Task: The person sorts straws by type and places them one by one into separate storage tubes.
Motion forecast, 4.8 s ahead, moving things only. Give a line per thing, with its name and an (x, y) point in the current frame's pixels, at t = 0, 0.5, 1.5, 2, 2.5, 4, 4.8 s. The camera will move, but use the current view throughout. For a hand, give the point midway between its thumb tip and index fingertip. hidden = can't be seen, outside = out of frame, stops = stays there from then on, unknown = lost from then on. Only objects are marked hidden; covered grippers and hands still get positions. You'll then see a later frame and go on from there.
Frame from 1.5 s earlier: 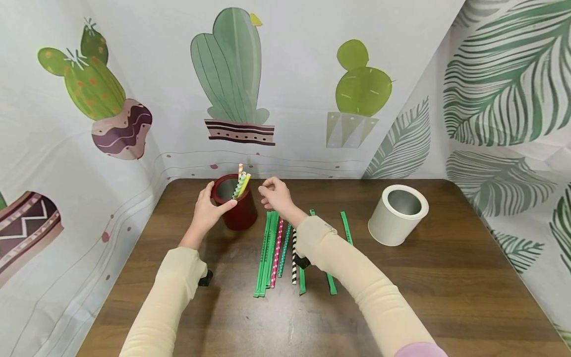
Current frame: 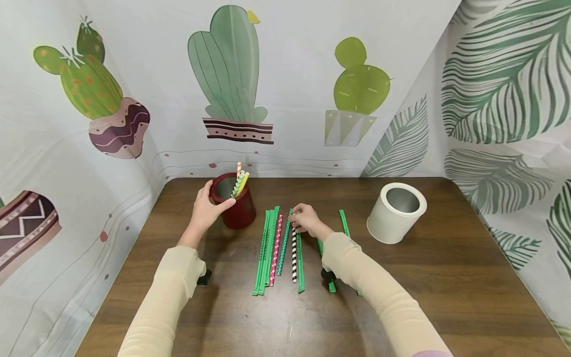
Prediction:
black and white striped straw: (294, 249) (293, 248) (281, 248) (282, 251) (290, 253) (281, 213) (265, 170)
right hand: (291, 215) (293, 217) (281, 224) (282, 228) (285, 229) (280, 189) (272, 148)

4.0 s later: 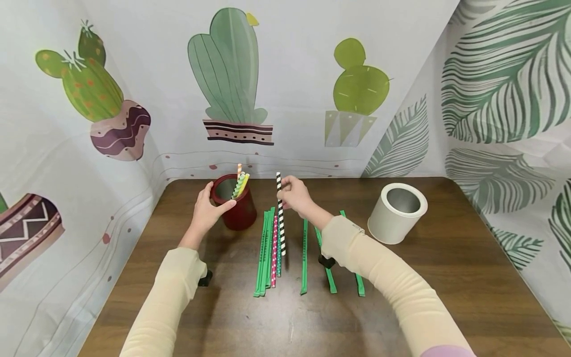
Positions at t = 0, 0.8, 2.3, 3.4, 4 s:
black and white striped straw: (281, 214) (265, 172) (250, 175) (239, 186) (239, 186)
right hand: (280, 190) (272, 149) (259, 165) (252, 187) (267, 201)

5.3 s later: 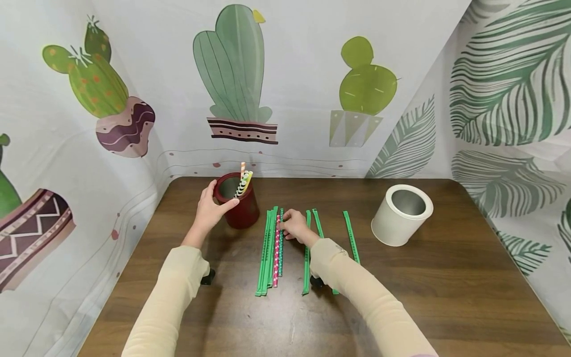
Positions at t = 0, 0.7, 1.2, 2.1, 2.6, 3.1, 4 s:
teal polka-dot straw: (281, 242) (284, 244) (288, 244) (288, 223) (286, 203) (279, 183) (261, 166)
right hand: (280, 223) (283, 227) (284, 228) (287, 202) (290, 182) (286, 164) (270, 152)

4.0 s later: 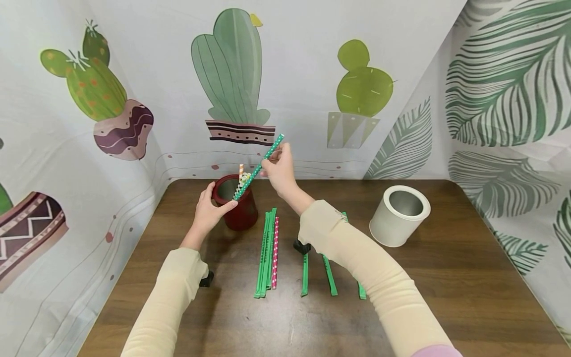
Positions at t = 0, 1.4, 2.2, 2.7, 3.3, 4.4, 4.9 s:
teal polka-dot straw: (259, 168) (250, 179) (241, 189) stops
right hand: (268, 154) (255, 174) (261, 192) (270, 204) (274, 221) (276, 232) (279, 235)

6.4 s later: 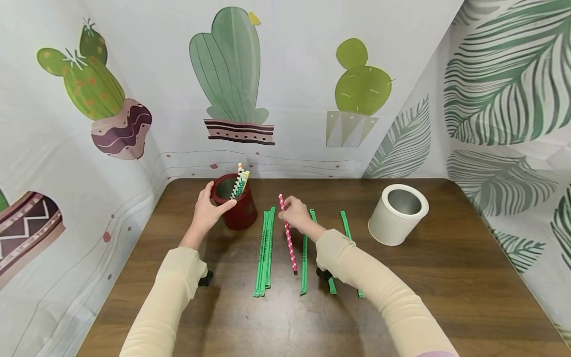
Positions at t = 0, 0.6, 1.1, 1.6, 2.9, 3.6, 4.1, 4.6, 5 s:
pink polka-dot straw: (288, 232) (279, 204) (272, 175) (262, 157) (250, 174) (243, 185) stops
right hand: (282, 212) (282, 182) (282, 156) (273, 141) (255, 164) (249, 180) (256, 185) (271, 190) (281, 196)

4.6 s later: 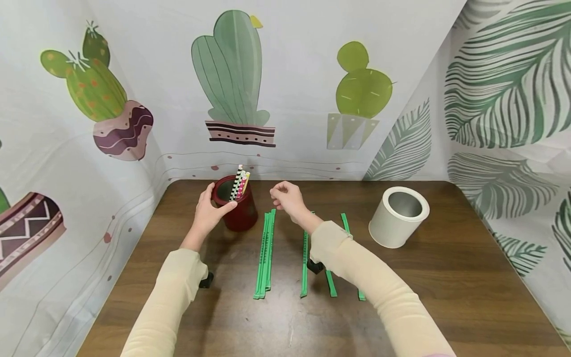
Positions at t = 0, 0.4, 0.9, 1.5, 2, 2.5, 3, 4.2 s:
left hand: (224, 192) (224, 192) (224, 192) (221, 193) (216, 205) (218, 215) (233, 223) (254, 235)
right hand: (272, 191) (282, 197) (294, 204) (328, 201) (362, 196) (403, 193) (421, 201) (417, 209)

